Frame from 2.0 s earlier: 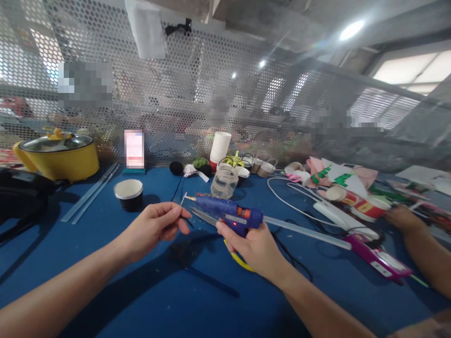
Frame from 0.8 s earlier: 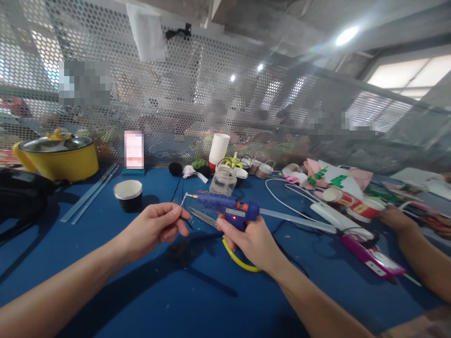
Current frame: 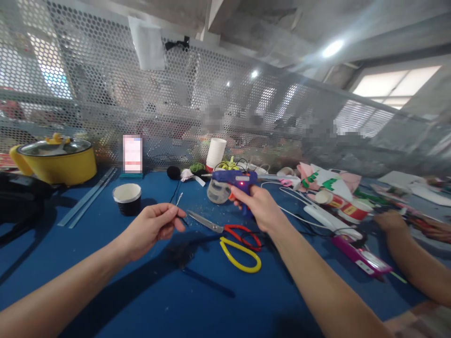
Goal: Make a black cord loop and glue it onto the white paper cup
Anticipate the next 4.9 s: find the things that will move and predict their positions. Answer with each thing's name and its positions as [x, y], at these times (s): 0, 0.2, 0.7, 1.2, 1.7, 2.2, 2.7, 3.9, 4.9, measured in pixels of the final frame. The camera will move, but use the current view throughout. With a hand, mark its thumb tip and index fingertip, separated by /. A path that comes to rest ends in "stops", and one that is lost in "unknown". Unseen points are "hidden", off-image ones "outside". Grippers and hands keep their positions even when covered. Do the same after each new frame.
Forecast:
blue hot glue gun: [236, 180] [232, 170] [222, 173] [230, 175] stops
thin silver wire: [178, 201] [177, 200] [173, 195] [181, 204] [192, 204] [184, 212] stops
black cord: [184, 222] [183, 221] [169, 193] [172, 194] [176, 210] [178, 208] stops
left hand: [182, 207]/[184, 217] [182, 206]/[184, 216] [178, 201]/[182, 210] [187, 211]/[190, 220] [173, 205]/[176, 207] [175, 206]/[175, 208] [175, 204]/[175, 207] [176, 205]/[176, 208] [171, 204]/[171, 207]
right hand: [229, 188]/[232, 195] [227, 170]/[230, 180] [225, 173]/[228, 180] [180, 208]/[180, 209] [192, 200]/[191, 203] [184, 211]/[185, 210] [185, 205]/[187, 214] [181, 212]/[184, 216] [184, 211]/[189, 215]

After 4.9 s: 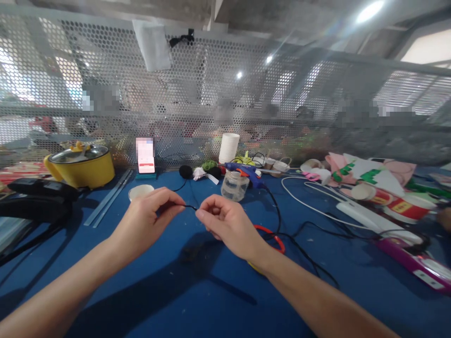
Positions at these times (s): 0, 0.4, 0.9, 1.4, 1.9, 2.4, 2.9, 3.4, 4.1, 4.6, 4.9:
thin silver wire: [197, 210] [197, 213] [196, 211] [196, 218] [196, 213] [192, 225] [197, 210] [192, 233] [195, 229] [199, 213] [194, 232]
black cord: [190, 207] [190, 209] [191, 208] [191, 216] [191, 211] [189, 223] [194, 208] [188, 230] [191, 226] [195, 213] [190, 230]
left hand: [182, 205]/[182, 207] [182, 205]/[181, 209] [183, 208]/[183, 213] [184, 210]/[185, 215] [183, 213]/[184, 217] [183, 212]/[185, 218] [186, 215]/[189, 220] [186, 218]/[186, 224] [185, 215]/[187, 224] [191, 222]/[193, 231] [186, 219]/[187, 228]
right hand: [196, 211]/[201, 216] [195, 213]/[200, 218] [196, 213]/[202, 218] [197, 220]/[198, 225] [199, 214]/[201, 218] [195, 228]/[198, 233] [198, 211]/[202, 216] [195, 236]/[199, 240] [200, 231]/[202, 234] [202, 214]/[205, 220] [200, 234]/[201, 239]

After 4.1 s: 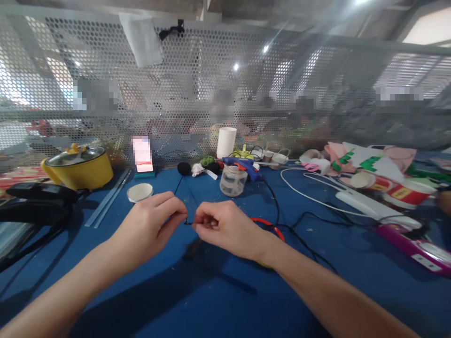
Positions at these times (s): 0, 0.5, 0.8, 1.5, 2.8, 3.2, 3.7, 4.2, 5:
thin silver wire: [192, 224] [196, 209] [192, 228] [195, 228] [199, 214] [196, 220] [196, 227] [198, 210] [200, 219]
black cord: [188, 223] [192, 210] [187, 226] [191, 225] [196, 214] [192, 219] [192, 225] [196, 212] [198, 219]
left hand: [182, 212]/[184, 220] [188, 218]/[191, 227] [183, 216]/[184, 224] [189, 215]/[187, 221] [194, 219]/[193, 224] [192, 219]/[191, 224] [191, 216]/[189, 222] [195, 224]/[193, 231] [192, 219]/[191, 227]
right hand: [197, 227]/[199, 230] [199, 210]/[202, 216] [198, 230]/[199, 234] [201, 229]/[202, 234] [205, 215]/[205, 221] [199, 224]/[202, 226] [204, 228]/[203, 234] [204, 212]/[204, 218] [204, 224]/[201, 228]

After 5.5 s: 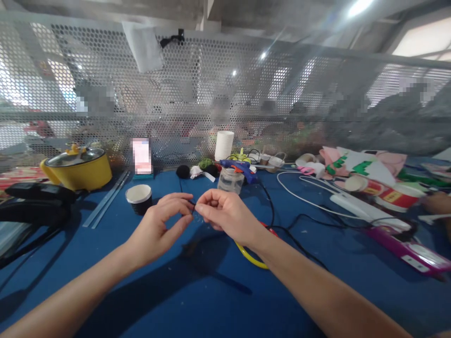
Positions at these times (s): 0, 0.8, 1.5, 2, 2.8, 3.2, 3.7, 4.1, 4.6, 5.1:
thin silver wire: [195, 206] [194, 205] [193, 204] [192, 213] [191, 219] [194, 206] [189, 223] [195, 203] [190, 223] [195, 207]
black cord: [192, 204] [191, 204] [191, 203] [190, 211] [188, 218] [191, 205] [186, 222] [191, 200] [187, 222] [193, 205]
left hand: [190, 217]/[193, 221] [194, 215]/[191, 222] [192, 209]/[190, 214] [185, 210]/[188, 214] [184, 212]/[187, 216] [192, 211]/[191, 215] [183, 213]/[186, 217] [193, 209]/[193, 212] [185, 214]/[187, 218] [197, 208]/[194, 211]
right hand: [195, 205]/[199, 210] [197, 207]/[197, 212] [195, 206]/[196, 207] [196, 219]/[192, 224] [198, 220]/[193, 226] [198, 208]/[197, 208] [196, 222]/[193, 230] [198, 205]/[197, 204] [197, 222]/[193, 228] [199, 205]/[198, 206]

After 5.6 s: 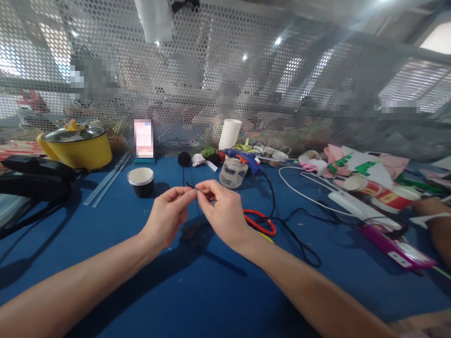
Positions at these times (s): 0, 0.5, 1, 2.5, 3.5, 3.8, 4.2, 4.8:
thin silver wire: [196, 192] [190, 192] [193, 249] [167, 242] [180, 222] [189, 206] [165, 239] [170, 240]
black cord: [192, 187] [187, 184] [198, 194] [194, 208] [191, 209] [193, 203] [197, 205] [196, 207]
left hand: [198, 189]/[194, 194] [194, 186]/[189, 193] [200, 203]/[194, 208] [197, 211]/[192, 215] [193, 214]/[187, 219] [192, 206]/[190, 213] [198, 209]/[190, 216] [202, 209]/[193, 217]
right hand: [200, 191]/[196, 190] [193, 201]/[197, 188] [208, 178]/[198, 181] [193, 210]/[205, 208] [190, 208]/[197, 211] [191, 203]/[197, 206] [199, 188]/[202, 206] [194, 207]/[203, 206]

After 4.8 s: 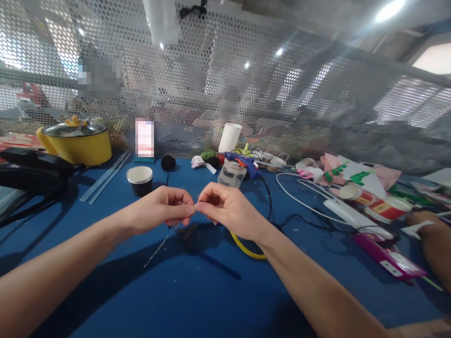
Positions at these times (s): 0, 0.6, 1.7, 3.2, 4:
thin silver wire: [166, 238] [170, 234] [181, 229] [186, 226] [187, 238]
right hand: [192, 207]/[202, 207] [195, 199]/[204, 216] [198, 200]/[207, 216] [198, 190]/[196, 200] [192, 194]/[193, 201]

